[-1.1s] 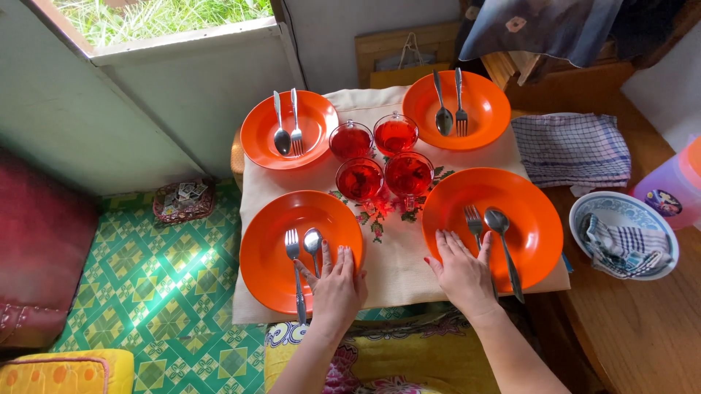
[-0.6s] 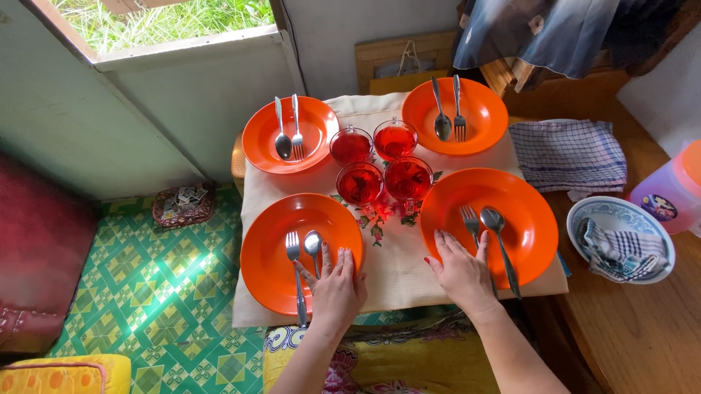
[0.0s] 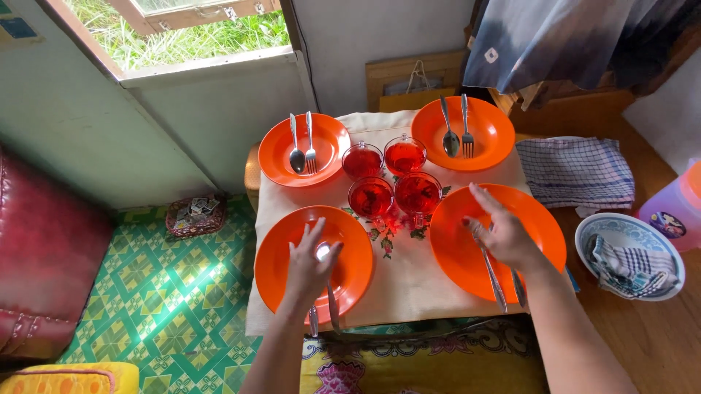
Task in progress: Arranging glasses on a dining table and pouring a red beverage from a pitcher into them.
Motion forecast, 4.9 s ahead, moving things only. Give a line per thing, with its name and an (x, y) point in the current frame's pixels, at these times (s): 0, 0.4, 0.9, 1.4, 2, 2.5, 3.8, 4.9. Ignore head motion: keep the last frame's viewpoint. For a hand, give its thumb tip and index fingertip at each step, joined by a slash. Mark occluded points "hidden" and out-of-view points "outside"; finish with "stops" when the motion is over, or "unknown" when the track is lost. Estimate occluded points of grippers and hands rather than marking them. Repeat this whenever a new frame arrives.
left hand: (344, 244)/(325, 218) (272, 183)/(261, 181) (272, 182)/(270, 184) (277, 177)/(275, 179) (277, 186)/(272, 184) (275, 189)/(271, 187) (260, 230)/(265, 226) (299, 224)/(293, 207)
right hand: (463, 224)/(470, 187) (511, 153)/(517, 145) (497, 153)/(513, 150) (497, 156)/(512, 146) (499, 160)/(515, 149) (504, 161)/(521, 150) (533, 199)/(523, 189) (501, 192)/(500, 185)

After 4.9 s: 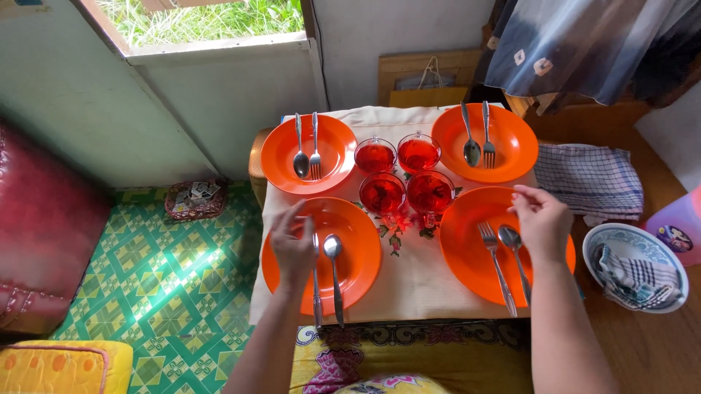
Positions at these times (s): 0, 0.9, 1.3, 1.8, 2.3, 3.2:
left hand: (309, 217)/(304, 200) (398, 241)/(399, 230) (400, 244)/(399, 227) (395, 247)/(392, 229) (396, 257)/(389, 228) (422, 287)/(398, 247)
right hand: (516, 197)/(515, 190) (426, 221)/(433, 219) (425, 222)/(432, 220) (429, 222)/(434, 218) (434, 226)/(436, 219) (418, 277)/(435, 244)

